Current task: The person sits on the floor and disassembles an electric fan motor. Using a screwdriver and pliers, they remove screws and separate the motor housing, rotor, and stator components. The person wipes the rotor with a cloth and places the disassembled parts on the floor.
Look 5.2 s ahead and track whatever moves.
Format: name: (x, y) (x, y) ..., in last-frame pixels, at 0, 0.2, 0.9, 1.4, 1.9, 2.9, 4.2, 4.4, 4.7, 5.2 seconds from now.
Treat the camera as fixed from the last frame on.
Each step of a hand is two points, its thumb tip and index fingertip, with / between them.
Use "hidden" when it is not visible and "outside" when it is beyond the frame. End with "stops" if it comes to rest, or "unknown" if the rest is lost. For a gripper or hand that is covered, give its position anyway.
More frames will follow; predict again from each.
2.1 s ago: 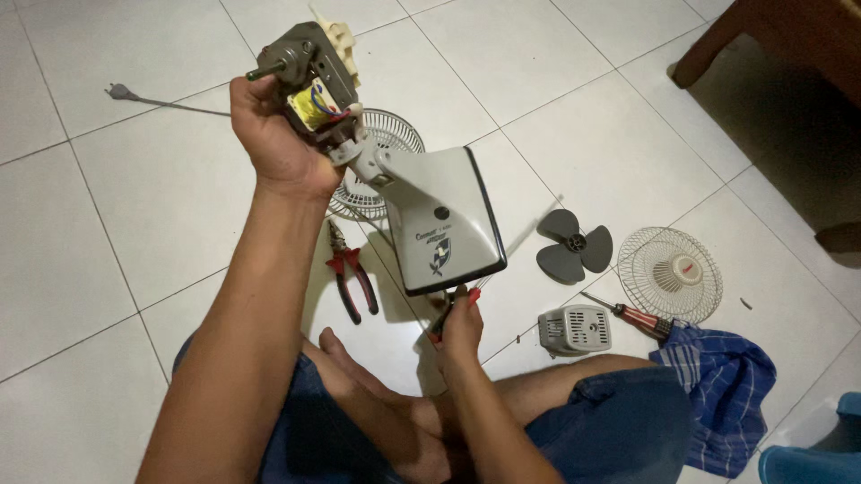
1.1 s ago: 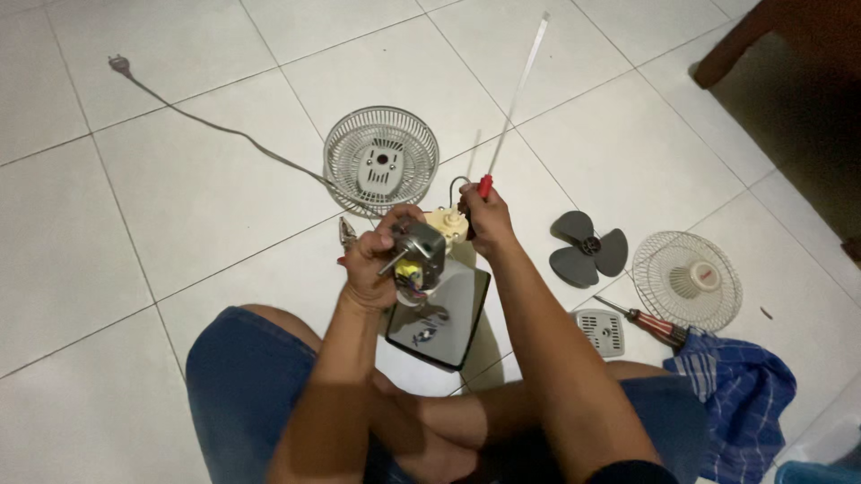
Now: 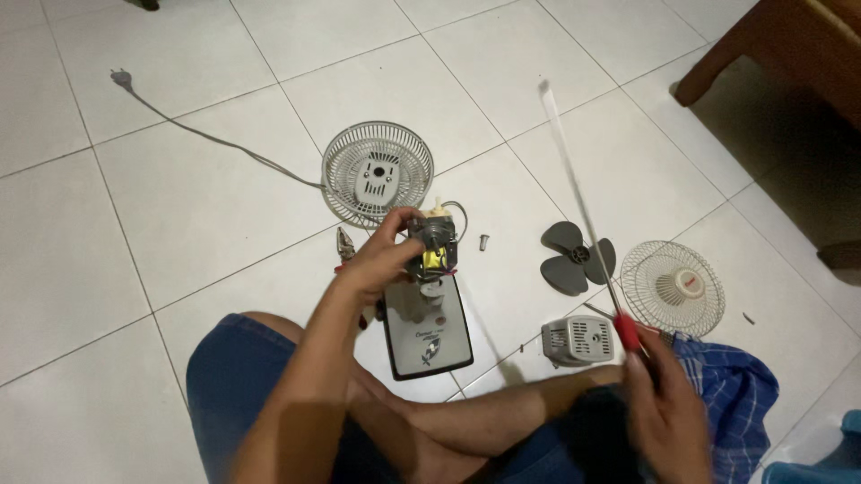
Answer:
long screwdriver with red and black handle: (612, 290) (626, 386) (605, 388) (585, 390) (586, 386) (601, 376) (607, 380) (614, 385) stops
left hand: (422, 246)/(422, 218) (426, 254)/(430, 214) (427, 251)/(428, 216) (442, 253)/(436, 216) (448, 253)/(432, 217) (441, 260)/(398, 229) (444, 264)/(405, 229) (433, 261)/(421, 226) (427, 256)/(420, 223) (432, 259)/(397, 220)
right hand: (634, 369)/(638, 340) (686, 454)/(693, 431) (670, 476)/(685, 463) (658, 473)/(672, 459) (661, 470)/(675, 459) (676, 457)/(687, 449) (683, 460)/(693, 453) (693, 466)/(702, 452) (700, 466)/(708, 449) (698, 466)/(710, 453)

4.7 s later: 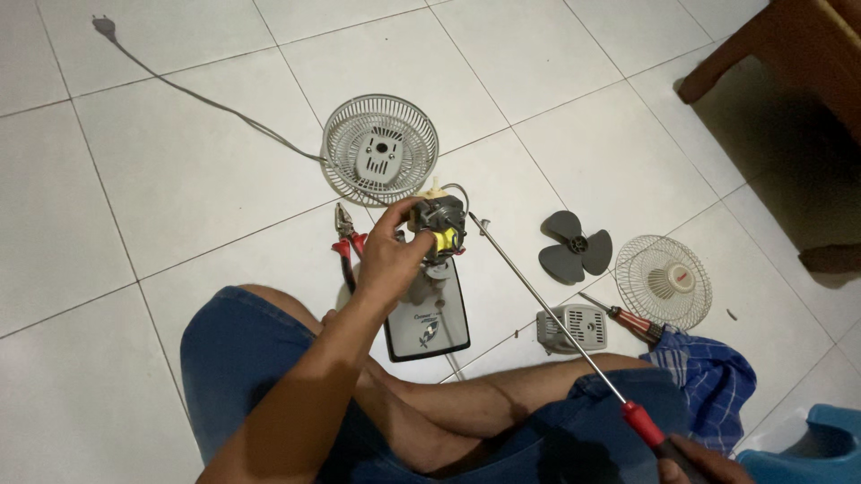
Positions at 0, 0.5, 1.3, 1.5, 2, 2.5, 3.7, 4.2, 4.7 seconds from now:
grey fan body with exposed motor: (433, 272) (432, 272) (435, 275) (433, 274) (434, 269) (442, 248) (446, 226) (444, 225) (456, 222)
long screwdriver with red and black handle: (599, 372) (602, 370) (607, 372) (607, 379) (591, 375) (609, 350) (619, 292) (616, 262) (797, 257)
left hand: (428, 234)/(423, 200) (434, 237)/(400, 195) (421, 229)/(412, 207) (419, 231)/(420, 194) (450, 232)/(430, 188) (468, 197)/(442, 170) (469, 177)/(451, 152) (467, 178)/(451, 154) (476, 178)/(456, 152)
right hand: (672, 448)/(681, 433) (670, 449)/(682, 437) (672, 450)/(684, 439) (673, 453)/(683, 440) (652, 454)/(663, 445) (648, 436)/(663, 420) (626, 387)/(641, 366) (677, 354)/(712, 348) (728, 364)/(743, 342)

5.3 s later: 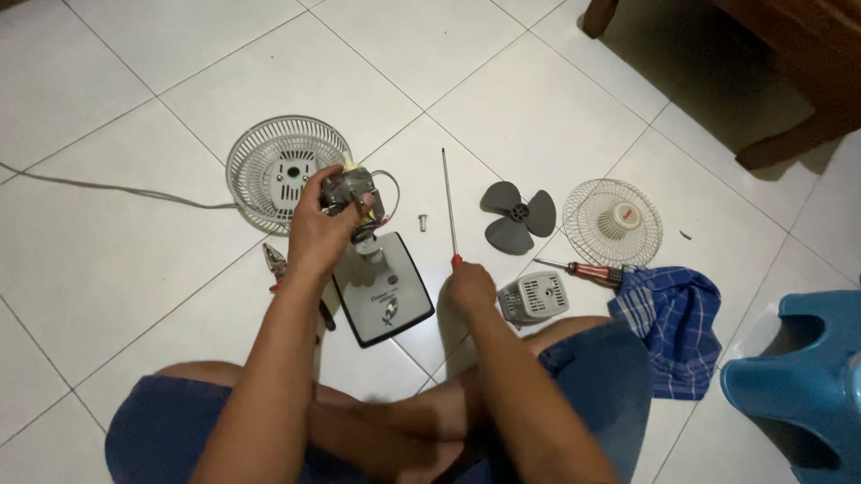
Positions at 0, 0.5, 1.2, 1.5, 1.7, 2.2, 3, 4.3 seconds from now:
long screwdriver with red and black handle: (453, 242) (417, 237) stops
short screwdriver with red and white striped handle: (585, 272) (575, 271) (424, 237) (420, 241) (419, 239) (397, 265) (370, 261) (393, 295)
left hand: (371, 201)/(342, 170) (365, 241)/(306, 153) (440, 255)/(434, 210) (439, 244)/(435, 233) (437, 245)/(438, 249) (422, 272)/(413, 264) (397, 259)/(390, 250) (422, 296)/(408, 284)
right hand: (454, 276)/(459, 276) (561, 271)/(566, 269) (439, 237)/(434, 237) (438, 219)/(440, 232) (441, 217)/(443, 231) (417, 245)/(420, 261) (390, 231)/(391, 245) (446, 292)/(430, 277)

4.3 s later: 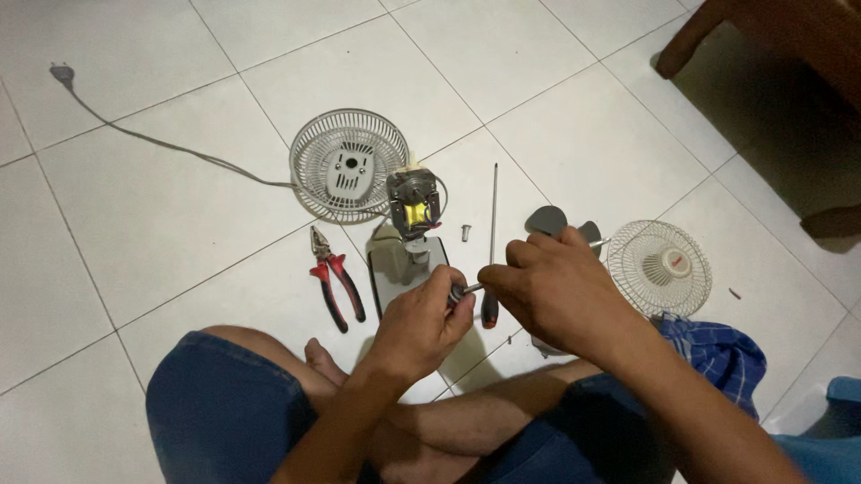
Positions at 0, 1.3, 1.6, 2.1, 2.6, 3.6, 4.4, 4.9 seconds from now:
short screwdriver with red and white striped handle: (457, 293) (478, 305) (462, 311) (460, 333) (487, 285) (487, 256) (515, 283) (533, 333)
left hand: (471, 300)/(457, 286) (494, 311)/(479, 294) (458, 270)/(471, 278) (439, 261)/(460, 268) (394, 213)/(390, 199) (410, 198)/(409, 163) (438, 235)/(423, 195) (469, 278)/(464, 233)
right hand: (498, 300)/(483, 282) (498, 266)/(487, 281) (465, 339)/(482, 298) (482, 361)/(450, 353) (505, 314)/(492, 303) (496, 284)/(495, 268) (546, 298)/(523, 303) (565, 353)/(522, 357)

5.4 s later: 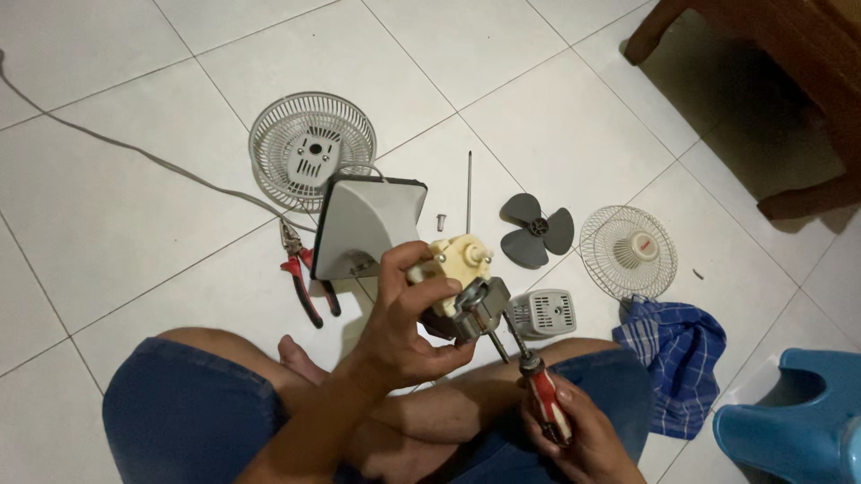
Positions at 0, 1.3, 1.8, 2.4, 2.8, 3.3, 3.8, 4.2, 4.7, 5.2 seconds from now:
grey fan body with exposed motor: (410, 258) (413, 276) (432, 271) (431, 269) (433, 274) (406, 291) (389, 306) (397, 298) (400, 297) (390, 304)
short screwdriver with red and white striped handle: (535, 376) (534, 377) (535, 401) (526, 398) (528, 393) (540, 381) stops
left hand: (471, 338)/(449, 284) (472, 339)/(445, 268) (447, 342)/(431, 267) (436, 329)/(441, 273) (447, 329)/(430, 255) (476, 333)/(448, 260) (488, 343)/(453, 262) (480, 343)/(438, 248) (474, 348)/(421, 242) (485, 349)/(441, 251)
right hand: (561, 386)/(524, 383) (558, 386)/(524, 392) (566, 419)/(528, 405) (561, 426)/(522, 410) (561, 423)/(514, 407) (563, 393)/(521, 399) stops

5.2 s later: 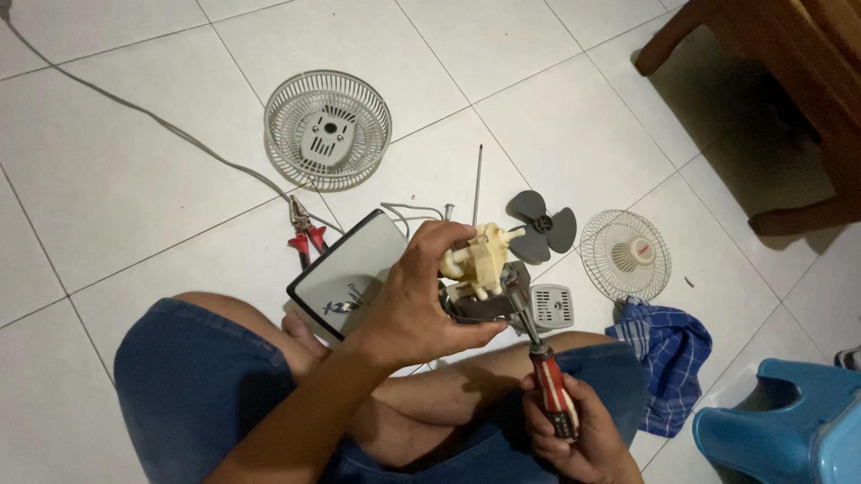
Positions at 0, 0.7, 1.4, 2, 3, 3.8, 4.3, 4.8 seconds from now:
grey fan body with exposed motor: (414, 276) (432, 271) (411, 234) (354, 167) (202, 153) (373, 211) (388, 216) (386, 223)
short screwdriver with red and white striped handle: (545, 366) (538, 361) (496, 263) (509, 242) (413, 243) (454, 177) (471, 152) (456, 155)
left hand: (501, 327)/(470, 228) (455, 296)/(454, 224) (421, 187)/(423, 151) (263, 65)/(296, 21) outside/(79, 22) (332, 170)/(348, 131) (357, 182)/(370, 150) (368, 184)/(378, 155)
right hand: (567, 376)/(524, 384) (585, 401)/(539, 372) (529, 286)/(510, 290) (486, 243)/(487, 249) (387, 262)/(394, 242) (433, 198)/(434, 190) (465, 160)/(478, 163) (411, 186)/(412, 185)

